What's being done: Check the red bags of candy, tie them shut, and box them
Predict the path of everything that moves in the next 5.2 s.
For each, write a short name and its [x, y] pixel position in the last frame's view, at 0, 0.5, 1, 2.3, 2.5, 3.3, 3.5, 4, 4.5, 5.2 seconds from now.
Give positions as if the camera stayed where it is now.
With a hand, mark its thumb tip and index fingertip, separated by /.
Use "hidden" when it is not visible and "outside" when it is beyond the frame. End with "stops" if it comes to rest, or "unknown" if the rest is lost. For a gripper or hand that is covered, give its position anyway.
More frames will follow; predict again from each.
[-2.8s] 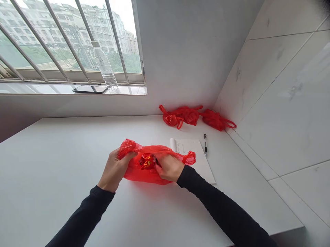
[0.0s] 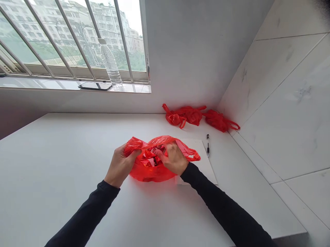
red plastic bag of candy: [154, 162] [154, 163] [153, 162] [153, 163] [152, 163] [155, 161] [156, 162] [149, 152] [152, 176] [152, 180]
left hand: [143, 149]/[139, 154] [141, 149]/[136, 155] [142, 149]/[137, 155] [141, 150]/[140, 153] [141, 149]/[140, 154] [139, 146]/[139, 138] [138, 146]/[139, 144] [102, 129]/[113, 129] [154, 155]/[158, 155] [156, 153]/[152, 172]
right hand: [157, 150]/[159, 152] [155, 152]/[151, 151] [160, 151]/[162, 158] [155, 153]/[162, 157] [156, 154]/[160, 156] [172, 152]/[167, 141] [188, 156]/[184, 136] [194, 128]/[191, 126] [159, 155]/[158, 155] [161, 151]/[158, 151]

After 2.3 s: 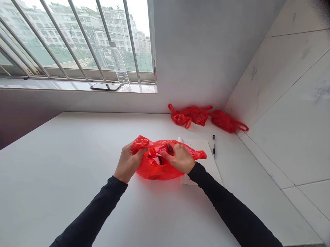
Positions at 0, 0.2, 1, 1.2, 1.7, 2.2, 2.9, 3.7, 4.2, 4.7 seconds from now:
red plastic bag of candy: [159, 161] [159, 161] [161, 159] [163, 160] [156, 150] [160, 173] [159, 177] [156, 173] [161, 170] [154, 160]
left hand: [148, 148]/[147, 151] [148, 147]/[147, 151] [146, 144]/[146, 137] [146, 144]/[146, 142] [113, 127]/[123, 127] [161, 153]/[165, 153] [163, 151]/[159, 169] [158, 158]/[160, 150] [157, 153]/[163, 140] [135, 134]/[141, 138]
right hand: [161, 151]/[168, 156] [162, 153]/[166, 155] [178, 151]/[173, 140] [194, 156]/[190, 136] [201, 128]/[198, 126] [167, 154]/[165, 153] [168, 150]/[165, 149] [161, 159]/[157, 146] [166, 147]/[167, 152] [171, 145]/[176, 152]

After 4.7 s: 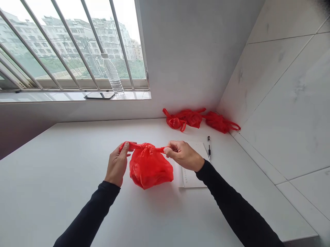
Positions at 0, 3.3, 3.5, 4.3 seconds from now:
right hand: [165, 151]/[171, 157] [175, 182]/[166, 173] [172, 179]/[164, 172] [175, 157]/[173, 158]

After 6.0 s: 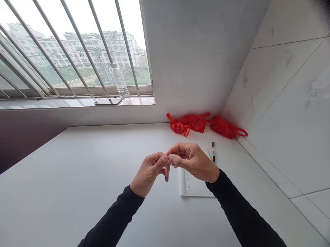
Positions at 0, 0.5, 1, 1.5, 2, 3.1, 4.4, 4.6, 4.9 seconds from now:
red plastic bag of candy: [179, 127] [179, 127] [179, 127] [179, 127] [179, 127] [177, 128] [160, 147] [159, 150] [159, 153]
left hand: [168, 155]/[168, 169] [173, 157]/[167, 169] [170, 155]/[165, 166] [170, 158]/[166, 168] [170, 159]/[167, 167] [162, 159]/[156, 141] [156, 154]/[157, 142] [156, 154]/[156, 142] [159, 154]/[157, 143]
right hand: [169, 159]/[167, 160] [170, 156]/[169, 160] [171, 149]/[174, 156] [171, 159]/[169, 161] [172, 157]/[170, 160] [179, 134]/[182, 131] [169, 155]/[166, 152] [162, 155]/[159, 154] [162, 156]/[158, 156]

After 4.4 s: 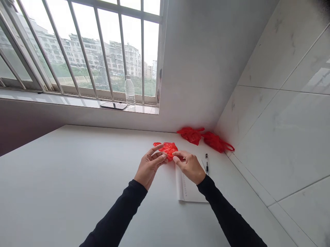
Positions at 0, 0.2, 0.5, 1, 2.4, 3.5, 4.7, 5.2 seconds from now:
red plastic bag of candy: [168, 150] [168, 152] [167, 155] [171, 156] [176, 169] [176, 169] [168, 166] [170, 172]
left hand: [167, 154]/[166, 145] [167, 155]/[165, 146] [168, 155]/[165, 147] [165, 163]/[171, 149] [166, 168]/[180, 173] [166, 168]/[179, 170] [158, 158]/[159, 161] [169, 164]/[169, 165]
right hand: [174, 158]/[171, 156] [170, 157]/[166, 156] [169, 158]/[165, 158] [178, 151]/[176, 154] [176, 155]/[173, 158] [178, 156]/[177, 160] [181, 157]/[181, 159] [174, 163]/[174, 166]

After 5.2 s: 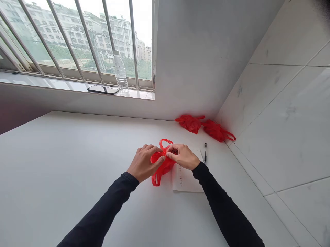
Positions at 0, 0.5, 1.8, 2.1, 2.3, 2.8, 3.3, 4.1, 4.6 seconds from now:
red plastic bag of candy: [163, 163] [160, 157] [157, 151] [160, 156] [160, 158] [165, 160] [166, 163] [164, 161] [163, 161]
left hand: [162, 155]/[162, 156] [149, 144]/[151, 146] [139, 136]/[137, 143] [150, 147]/[148, 141] [152, 150]/[147, 145] [152, 165]/[151, 162] [148, 166]/[149, 165] unknown
right hand: [168, 154]/[168, 156] [172, 148]/[172, 146] [182, 142]/[179, 140] [172, 151]/[174, 162] [174, 155]/[179, 160] [178, 143]/[180, 148] [175, 150]/[177, 155] [176, 155]/[182, 157] [176, 155]/[182, 158]

